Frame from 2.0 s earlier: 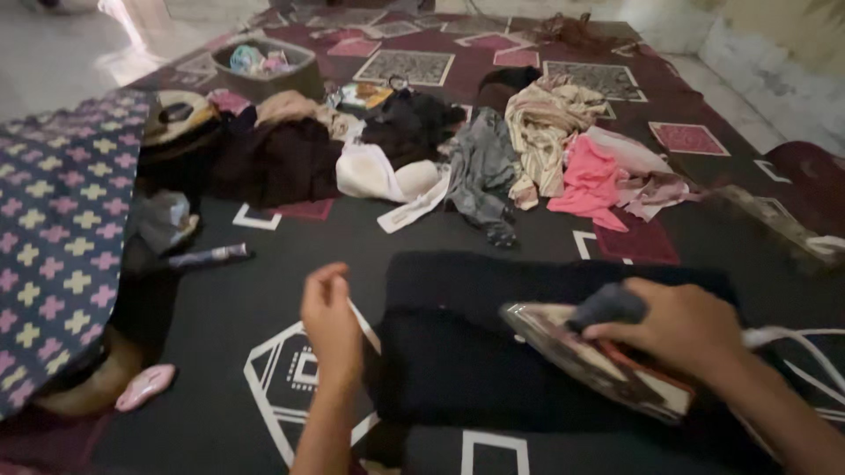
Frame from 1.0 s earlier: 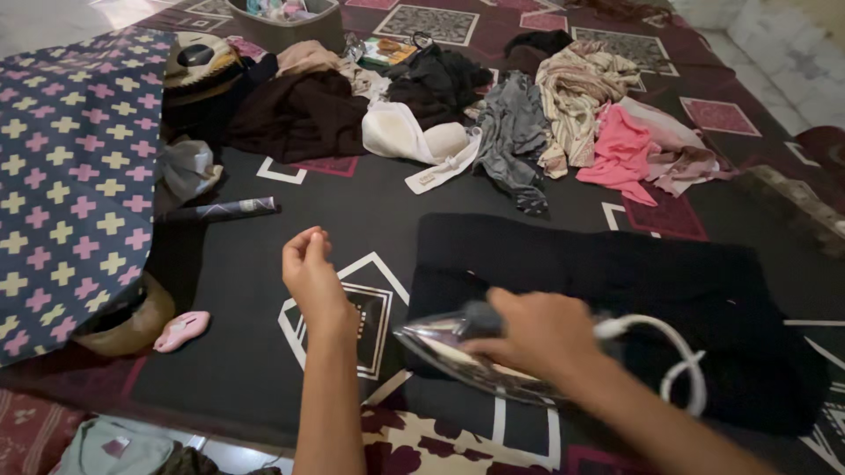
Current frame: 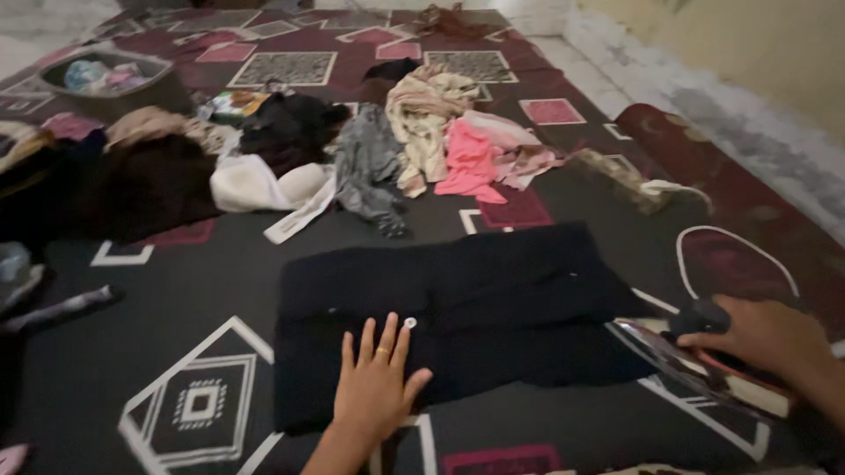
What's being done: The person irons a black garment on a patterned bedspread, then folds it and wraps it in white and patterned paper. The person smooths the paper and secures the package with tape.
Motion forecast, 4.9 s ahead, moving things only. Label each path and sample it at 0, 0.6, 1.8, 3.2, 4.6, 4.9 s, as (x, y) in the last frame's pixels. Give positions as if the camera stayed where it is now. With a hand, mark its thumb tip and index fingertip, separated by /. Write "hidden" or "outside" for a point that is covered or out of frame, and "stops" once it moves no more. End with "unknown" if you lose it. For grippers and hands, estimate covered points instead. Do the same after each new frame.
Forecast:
corded clothes iron: (713, 356) (738, 343) stops
black garment: (456, 323) (457, 321) (484, 321) (478, 311) (485, 322) (486, 323)
left hand: (429, 372)/(404, 325) (293, 308)/(284, 316) (426, 323)/(408, 287) (475, 256)/(459, 243) (477, 286)/(468, 256) (486, 306)/(472, 284)
right hand: (687, 342)/(724, 319) (593, 309)/(621, 262) (476, 296)/(458, 307) (537, 258)/(487, 270) (497, 298)/(505, 267) (495, 314)/(502, 288)

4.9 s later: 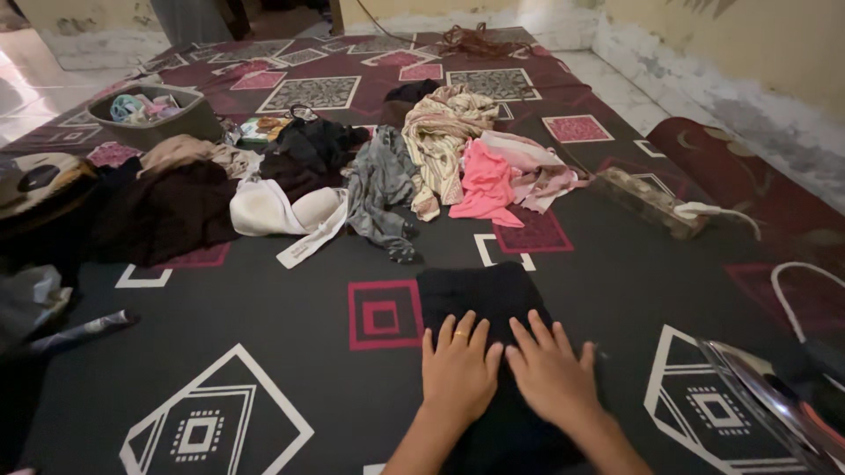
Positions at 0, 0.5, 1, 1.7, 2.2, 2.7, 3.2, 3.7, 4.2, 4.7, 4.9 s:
corded clothes iron: (792, 400) (792, 400) (826, 429) (582, 391) (517, 411) (510, 418) (541, 452) (497, 468) (517, 419) (563, 369) (506, 369)
left hand: (498, 344)/(484, 317) (490, 322)/(478, 290) (609, 466)/(560, 386) (348, 337)/(348, 330) (344, 342)/(345, 340) (343, 345)/(345, 345) (343, 342)/(345, 344) (350, 346)/(349, 348) (346, 345)/(348, 349) (306, 343)/(310, 331) (308, 342)/(310, 329)
right hand: (509, 352)/(518, 321) (497, 331)/(505, 290) (779, 375)/outside (553, 371)/(580, 334) (480, 378)/(517, 361) (476, 391)/(512, 375) (534, 439)/(553, 404) (469, 453)/(506, 431) (499, 382)/(542, 376) (541, 327)/(574, 330) (492, 341)/(527, 333)

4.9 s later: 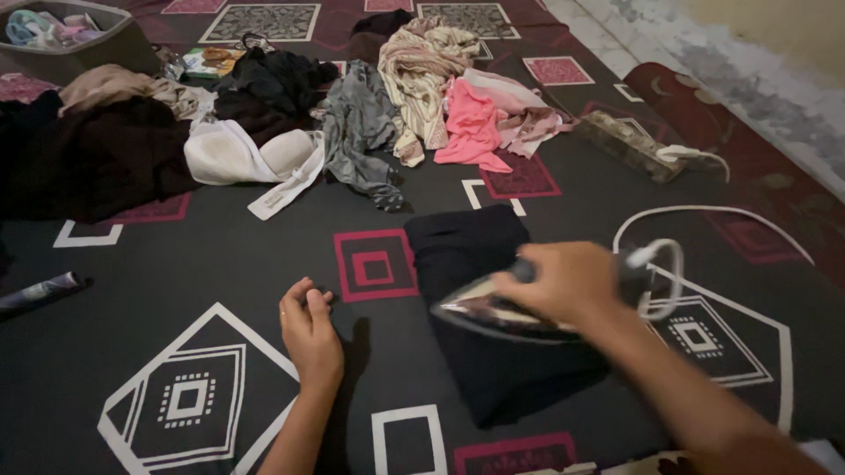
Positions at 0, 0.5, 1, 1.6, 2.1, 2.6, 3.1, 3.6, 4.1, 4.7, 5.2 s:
corded clothes iron: (531, 303) (566, 301) (533, 363) (721, 345) (713, 342) (509, 286) (522, 282) (602, 276) (618, 282) (484, 260) (494, 265)
black garment: (496, 314) (496, 314) (496, 314) (499, 304) (481, 344) (489, 340) (489, 340) (487, 327) (476, 331) stops
left hand: (311, 292)/(310, 280) (308, 289)/(316, 284) (318, 289)/(320, 288) (537, 382)/(550, 330) (457, 452)/(508, 407) (495, 396)/(461, 333) (482, 390)/(448, 332) (438, 273)/(416, 268) (406, 241)/(390, 230) (347, 260)/(354, 260) (334, 263)/(349, 259)
right hand: (502, 283)/(533, 275) (534, 280)/(564, 276) (503, 379)/(528, 352) (690, 296)/(720, 304) (675, 308)/(720, 291) (479, 282)/(492, 240) (489, 274)/(497, 225) (564, 260)/(597, 228) (579, 261)/(610, 229) (446, 250)/(463, 211) (454, 253)/(478, 213)

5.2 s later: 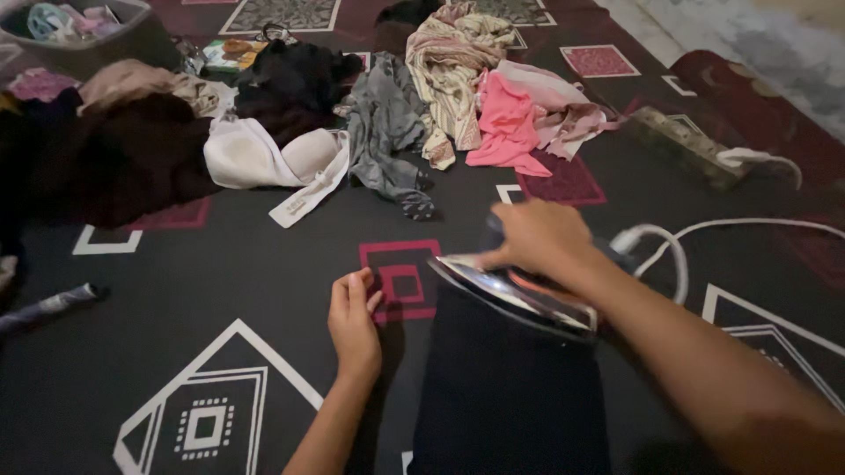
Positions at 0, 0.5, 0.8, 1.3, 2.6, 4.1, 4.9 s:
corded clothes iron: (522, 286) (660, 364) (822, 376) outside stops
black garment: (512, 385) (510, 387) (493, 374) (513, 395) (673, 353) outside outside
left hand: (352, 278)/(367, 273) (502, 341)/(485, 305) (590, 385)/(565, 327) (479, 344)/(429, 308) (571, 320)/(532, 282) (635, 310)/(628, 280) (124, 355)/(55, 329)
right hand: (480, 274)/(507, 230) (603, 338)/(634, 306) (752, 328)/(811, 308) (591, 363)/(613, 353) (656, 325)/(697, 279) (625, 307)/(628, 278) (298, 360)/(301, 299)

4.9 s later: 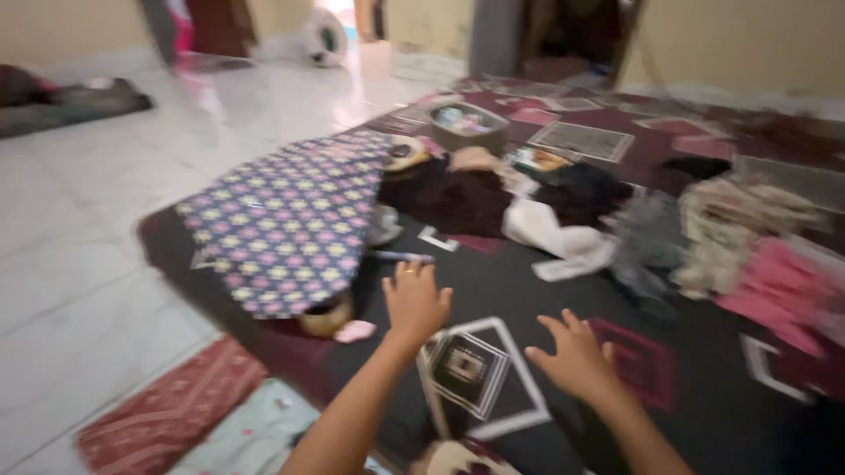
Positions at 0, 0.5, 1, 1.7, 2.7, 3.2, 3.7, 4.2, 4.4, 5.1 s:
cross-patterned wrapping paper with white back: (293, 218) (275, 204) (292, 149) (642, 99) (707, 351) (668, 335) (654, 331) (642, 333) (630, 331) (639, 297)
left hand: (447, 293)/(427, 263) (339, 291)/(321, 286) (375, 119)/(393, 87) outside (480, 341)/(456, 301) (465, 304)/(438, 306) (529, 362)/(490, 328) outside/(767, 408) outside/(781, 446) (738, 425)/(742, 406)
right hand: (529, 355)/(544, 318) (410, 333)/(422, 307) (423, 273)/(438, 263) (702, 246)/(683, 239) outside outside/(816, 466) (660, 458)/(653, 453) outside outside outside

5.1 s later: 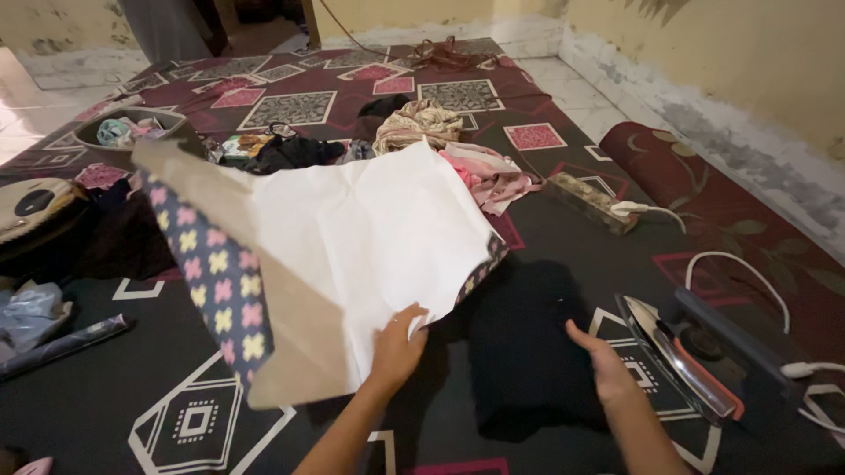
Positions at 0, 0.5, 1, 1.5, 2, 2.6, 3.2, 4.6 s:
corded clothes iron: (693, 356) (693, 356) (693, 356) (693, 356) (693, 356) (693, 356) (689, 354) (673, 350)
black garment: (531, 350) (595, 286) (432, 327) (371, 288) (377, 304) (386, 309) (412, 322) (389, 310)
cross-patterned wrapping paper with white back: (337, 257) (420, 296) (466, 302) (437, 300) (456, 306) (456, 306) (456, 306) (422, 313)
left hand: (424, 327)/(425, 309) (476, 389)/(482, 374) (361, 370)/(331, 360) (294, 363)/(273, 363) (347, 323)/(333, 306) (354, 342)/(350, 311) (596, 358)/(588, 328) (221, 344)/(214, 294)
right hand: (570, 319)/(552, 335) (663, 253)/(625, 257) (473, 301)/(460, 308) (421, 269)/(407, 277) (435, 294)/(437, 287) (384, 325)/(393, 289) (672, 330)/(709, 325) (438, 316)/(449, 306)

